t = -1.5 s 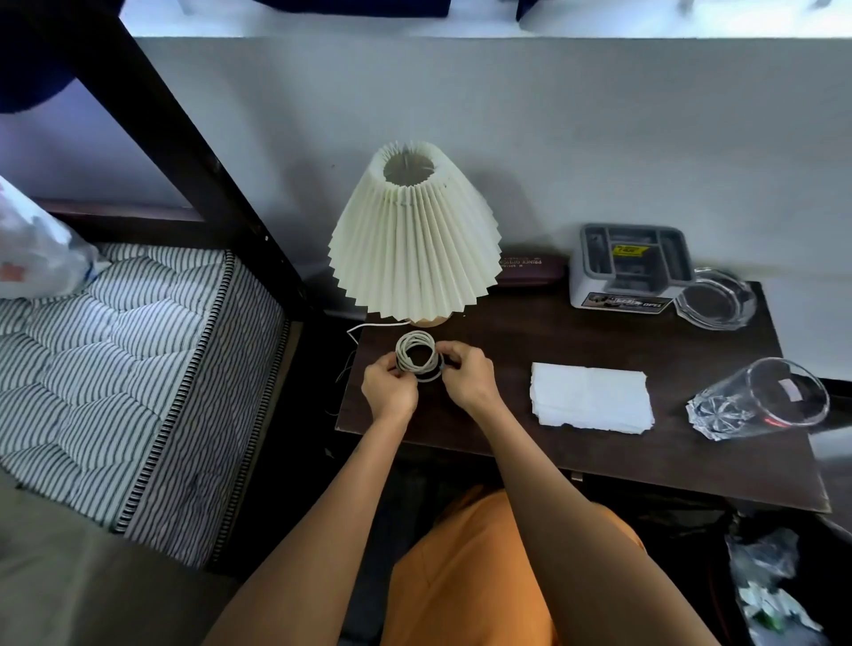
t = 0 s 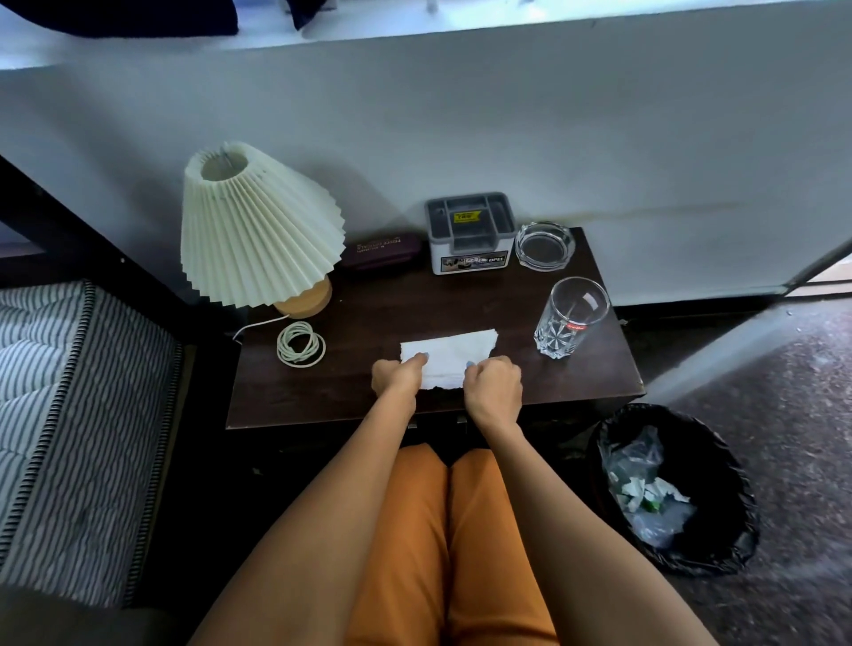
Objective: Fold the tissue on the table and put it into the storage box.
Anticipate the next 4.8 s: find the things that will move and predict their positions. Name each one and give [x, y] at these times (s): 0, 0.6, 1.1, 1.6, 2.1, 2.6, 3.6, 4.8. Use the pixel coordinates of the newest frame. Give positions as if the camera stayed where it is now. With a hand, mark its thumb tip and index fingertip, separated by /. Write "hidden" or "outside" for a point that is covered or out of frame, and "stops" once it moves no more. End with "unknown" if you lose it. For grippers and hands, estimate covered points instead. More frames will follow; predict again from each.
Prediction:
white tissue: [449, 358] [413, 347] [392, 364] [383, 354] [394, 350] [413, 344] [518, 193] [503, 196]
left hand: [425, 355]/[408, 366] [394, 351]/[391, 344] [380, 373]/[356, 360] [382, 372]/[369, 363] [319, 334]/[397, 355] [347, 329]/[409, 344] [482, 176]/[522, 209] [493, 162]/[513, 188]
right hand: [477, 359]/[485, 377] [438, 355]/[458, 351] [390, 373]/[412, 367] [399, 379]/[390, 371] [379, 363]/[376, 384] [423, 364]/[409, 355] [525, 212]/[518, 213] [497, 201]/[493, 219]

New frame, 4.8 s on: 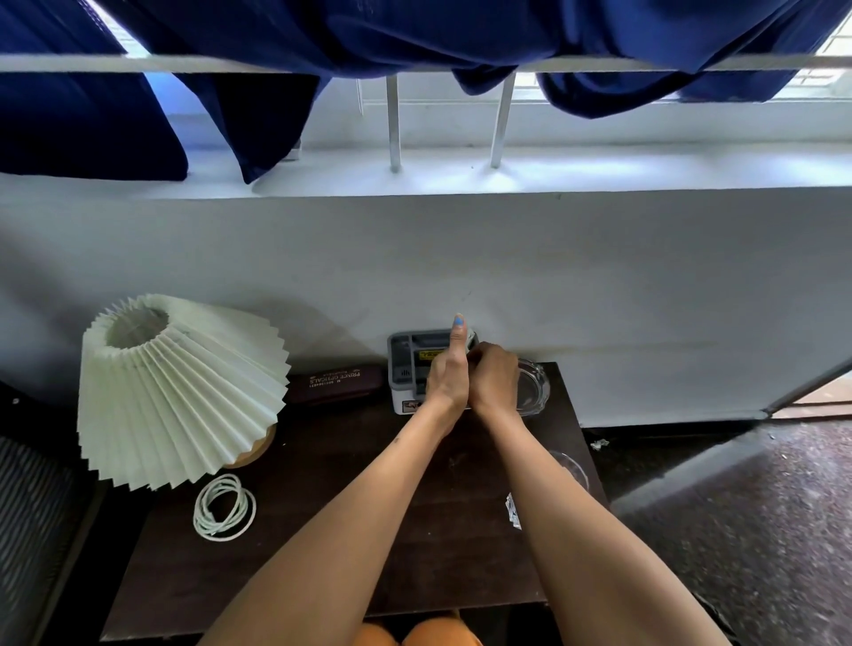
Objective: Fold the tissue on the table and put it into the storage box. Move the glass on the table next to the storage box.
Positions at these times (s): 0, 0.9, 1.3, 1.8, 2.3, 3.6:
clear drinking glass: [556, 482] [556, 482] [556, 482] [539, 488] [536, 465] [530, 361]
left hand: [458, 318]/[481, 335] [493, 401]/[495, 417] [518, 452]/[525, 462] [512, 464]/[529, 486] [507, 444]/[529, 463] [512, 340]/[509, 331]
right hand: [465, 348]/[459, 367] [557, 364]/[544, 375] [622, 463]/[585, 456] [548, 512]/[567, 476] [517, 483]/[560, 449] [508, 371]/[541, 354]

